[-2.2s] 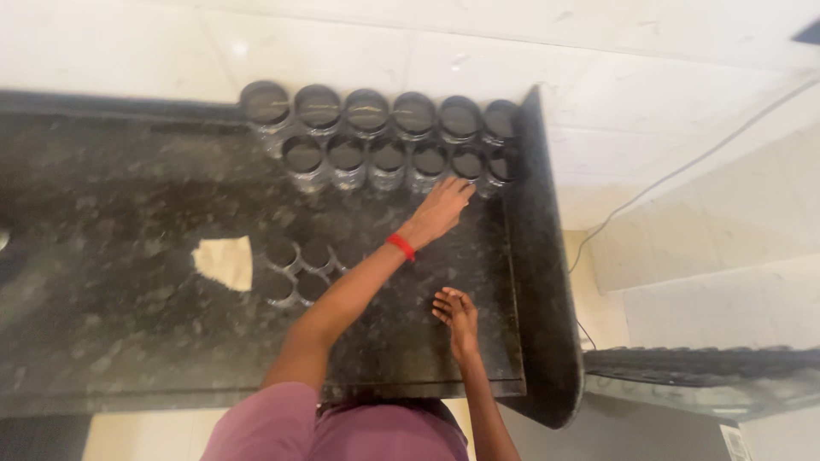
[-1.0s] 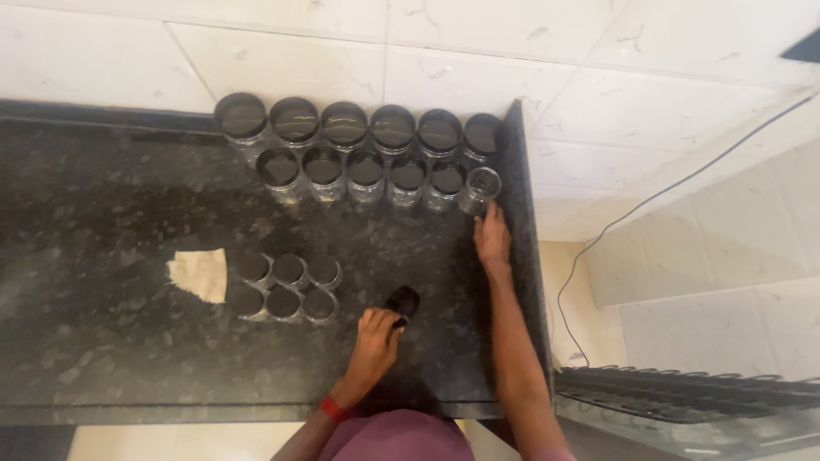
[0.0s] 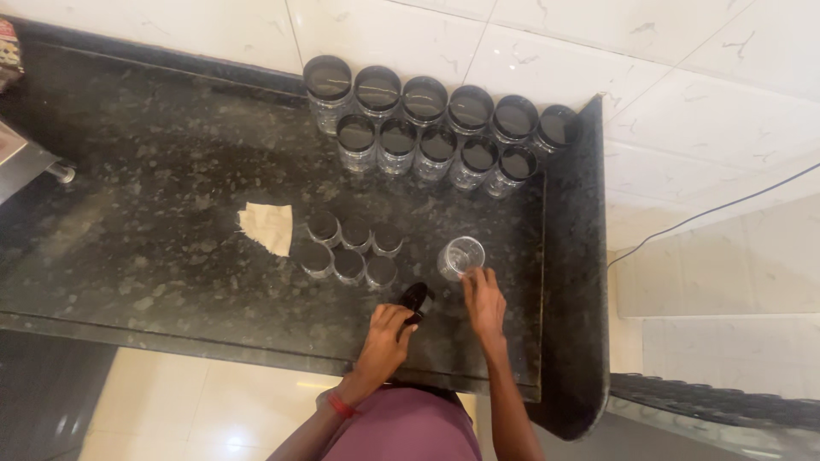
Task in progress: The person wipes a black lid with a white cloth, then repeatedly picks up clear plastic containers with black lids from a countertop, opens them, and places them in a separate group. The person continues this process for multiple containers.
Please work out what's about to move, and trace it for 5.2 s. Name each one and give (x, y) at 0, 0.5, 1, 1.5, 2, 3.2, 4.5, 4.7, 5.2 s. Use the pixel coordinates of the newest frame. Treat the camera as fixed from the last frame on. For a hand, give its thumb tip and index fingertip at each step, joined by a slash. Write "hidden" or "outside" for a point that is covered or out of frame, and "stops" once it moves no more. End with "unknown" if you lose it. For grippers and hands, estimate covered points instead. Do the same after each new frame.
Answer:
clear plastic jar: (460, 259) (451, 260) (451, 260) (451, 260) (455, 263) (478, 271) (477, 261) (475, 260) (498, 270)
black jar lid: (413, 302) (365, 291) (364, 296) (398, 295) (415, 298) (459, 251) (450, 250) (452, 247) (495, 249)
small black-lidded jar: (381, 273) (384, 272) (404, 277) (465, 255) (460, 259) hidden hidden hidden hidden
left hand: (415, 327)/(412, 314) (371, 323)/(363, 311) (368, 322)/(360, 310) (397, 323)/(393, 311) (406, 317)/(409, 294) (472, 260)/(455, 243) (459, 230)/(464, 226) (455, 227)/(463, 226) (505, 273)/(509, 228)
right hand: (464, 276)/(468, 272) (394, 297)/(405, 261) (390, 285)/(419, 262) (450, 261)/(481, 242) (446, 269)/(482, 245) (461, 283)/(494, 247) (513, 263)/(513, 236) (467, 279)/(501, 249) (525, 274)/(515, 260)

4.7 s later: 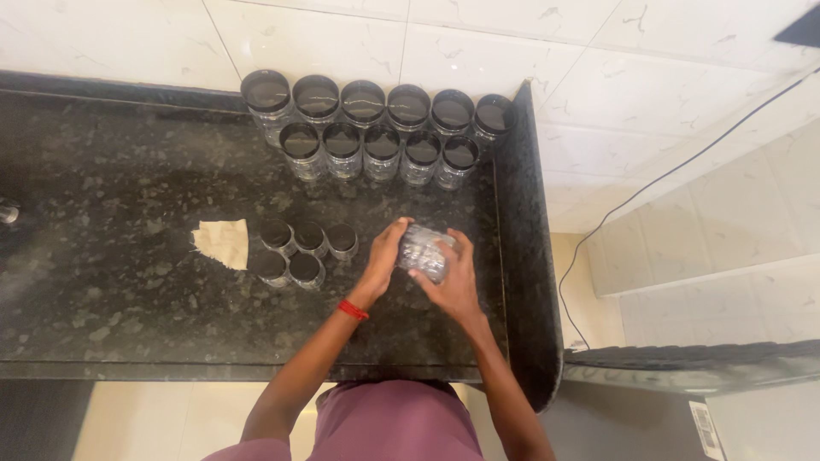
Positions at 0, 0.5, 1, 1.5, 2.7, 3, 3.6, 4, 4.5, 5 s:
clear plastic jar: (424, 252) (450, 260) (470, 249) (487, 240) stops
black jar lid: (402, 243) (442, 239) (473, 236) (498, 233) stops
clear plastic jar: (456, 163) (456, 163) (456, 163) (456, 163) (456, 163) (456, 163) (444, 187) (412, 232) stops
black jar lid: (460, 152) (460, 152) (460, 152) (460, 152) (462, 152) (473, 175) (470, 211) (468, 235) (466, 265) (449, 278)
small black-lidded jar: (341, 241) (341, 241) (341, 241) (341, 241) (380, 295) (382, 296) (382, 296) (376, 264) (412, 235) (416, 233)
left hand: (402, 223)/(412, 222) (454, 261)/(453, 218) (499, 261)/(504, 212) (430, 220)/(429, 209) (379, 309)/(377, 280) (380, 310)/(379, 281) (380, 313)/(377, 281) (382, 283)/(374, 252) (425, 251)/(430, 218) (422, 254)/(424, 230)
right hand: (416, 271)/(442, 237) (475, 261)/(468, 249) (468, 310)/(466, 304) (456, 305)/(449, 302) (460, 171)/(466, 157) (471, 166)/(470, 161) (447, 195)/(447, 191) (416, 250)/(417, 243) (456, 256)/(461, 252) (456, 263)/(457, 258)

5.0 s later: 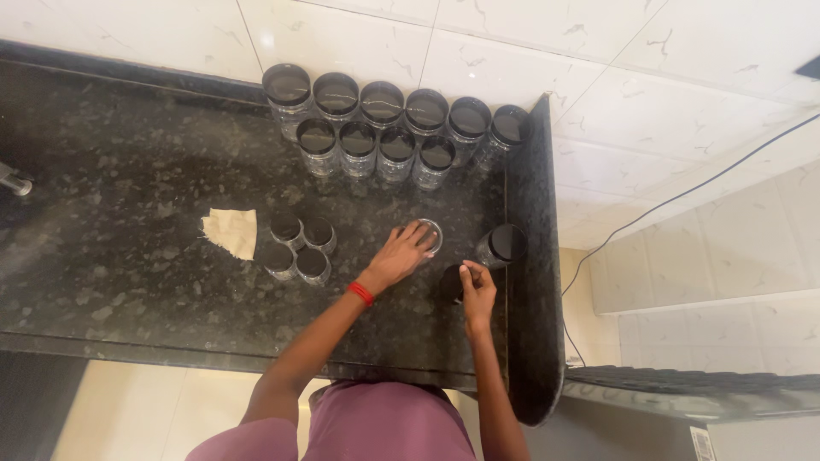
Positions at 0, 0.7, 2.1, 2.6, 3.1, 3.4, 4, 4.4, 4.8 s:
clear plastic jar: (424, 239) (424, 239) (440, 252) (436, 240) (434, 238) (433, 242) (434, 253) stops
black jar lid: (455, 283) (429, 230) (426, 227) (407, 216) (387, 210) (404, 215) (416, 227) (413, 227) (423, 229)
left hand: (430, 258)/(434, 234) (439, 254)/(436, 211) (436, 232)/(437, 208) (413, 200)/(419, 198) (378, 182)/(396, 188) (413, 205)/(417, 191) (429, 222)/(432, 209) (425, 220)/(429, 210) (436, 229)/(432, 215)
right hand: (463, 269)/(464, 264) (466, 245)/(460, 236) (467, 243)/(447, 239) (440, 247)/(461, 226) (441, 252)/(464, 231) (436, 253)/(458, 233) (479, 247)/(450, 233) (473, 249)/(427, 253) (443, 265)/(458, 245)

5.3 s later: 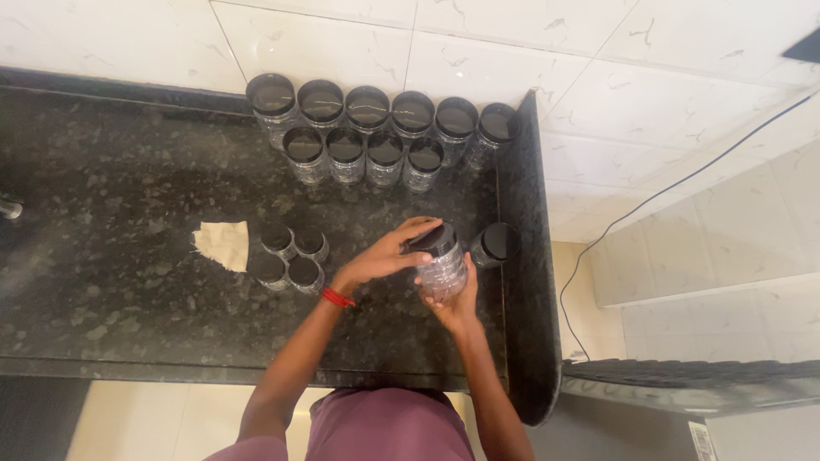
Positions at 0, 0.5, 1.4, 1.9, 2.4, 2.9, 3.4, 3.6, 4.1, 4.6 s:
clear plastic jar: (442, 269) (446, 271) (488, 293) (496, 287) (488, 284) stops
black jar lid: (433, 239) (439, 241) (498, 282) stops
clear plastic jar: (422, 166) (422, 166) (422, 166) (422, 166) (422, 166) (422, 166) (422, 166) (422, 166) (422, 166) (415, 182)
black jar lid: (424, 155) (424, 155) (424, 155) (424, 155) (424, 155) (424, 155) (424, 155) (423, 152) (439, 181) (440, 212)
small black-lidded jar: (305, 274) (305, 274) (305, 274) (305, 274) (305, 274) (305, 276) (347, 301) stops
left hand: (430, 260)/(439, 223) (444, 257)/(439, 228) (490, 308)/(485, 276) (481, 295)/(499, 278) (402, 269)/(405, 253) (316, 287)/(307, 261) (351, 311)/(354, 286) (355, 318)/(357, 290) stops
right hand: (469, 253)/(430, 256) (474, 258)/(438, 260) (500, 305)/(482, 301) (464, 328)/(453, 323) (433, 316)/(424, 314) (387, 286)/(379, 286) (425, 190)/(428, 177) (419, 181)/(424, 163) (439, 169)/(438, 159) (424, 189)/(424, 187)

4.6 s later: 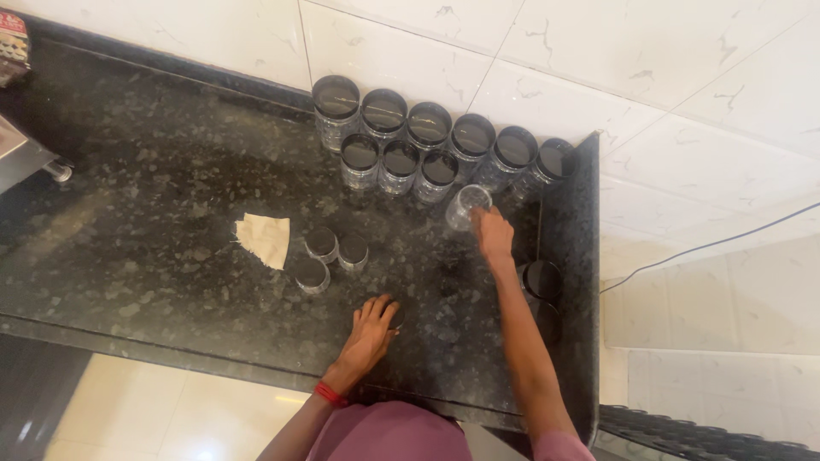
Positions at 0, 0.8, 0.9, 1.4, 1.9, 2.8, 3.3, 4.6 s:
clear plastic jar: (468, 207) (455, 262) (455, 262) (455, 262) (455, 262) (456, 278) (479, 293) (457, 318)
black jar lid: (489, 242) (484, 294) (486, 302) (483, 304) (459, 284) (446, 253) (474, 261) (449, 284)
small black-lidded jar: (388, 319) (453, 253) (456, 255) (449, 261) hidden hidden hidden hidden
left hand: (394, 332)/(398, 303) (452, 275)/(465, 241) (456, 278)/(469, 246) (451, 283)/(454, 259) (464, 309)/(474, 266) (460, 265)/(455, 243) (484, 268)/(488, 252) (465, 290)/(467, 270)
right hand: (475, 215)/(473, 212) (487, 283)/(492, 274) (491, 289)/(495, 281) (492, 294)/(495, 286) (464, 283)/(471, 267) (452, 287)/(465, 267) (482, 273)/(447, 281) (484, 308)/(444, 306)

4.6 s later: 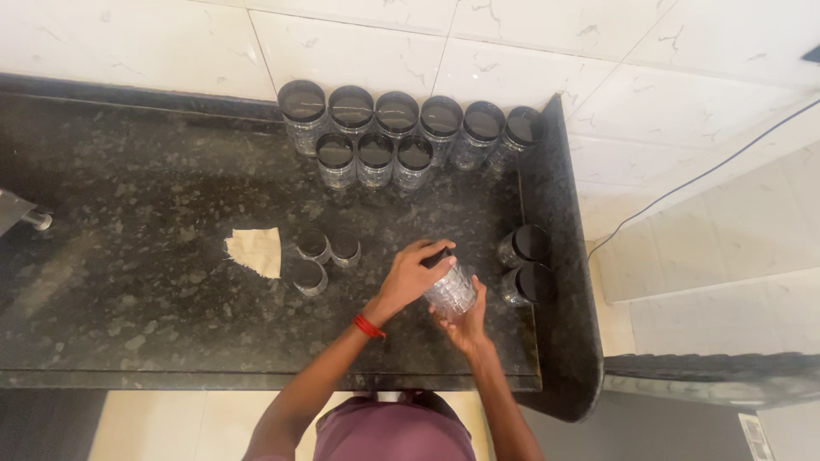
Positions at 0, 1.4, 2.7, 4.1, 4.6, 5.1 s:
clear plastic jar: (450, 289) (545, 333) (530, 328) stops
black jar lid: (436, 259) (552, 326) (543, 327) stops
clear plastic jar: (411, 163) (411, 163) (411, 163) (406, 199) (412, 228) (412, 228)
black jar lid: (414, 152) (414, 152) (414, 152) hidden (443, 259) (453, 276)
small black-lidded jar: (345, 250) (345, 250) (379, 278) (389, 275) (405, 216) (412, 226)
left hand: (453, 261)/(451, 242) (537, 348)/(537, 317) (380, 295)/(383, 264) (389, 295)/(385, 261) (413, 238)/(410, 201) (424, 246)/(419, 217)
right hand: (477, 276)/(438, 283) (484, 372)/(474, 376) (421, 201)/(423, 190) (419, 211)/(418, 207) (446, 233)/(447, 228) (463, 249)/(457, 250)

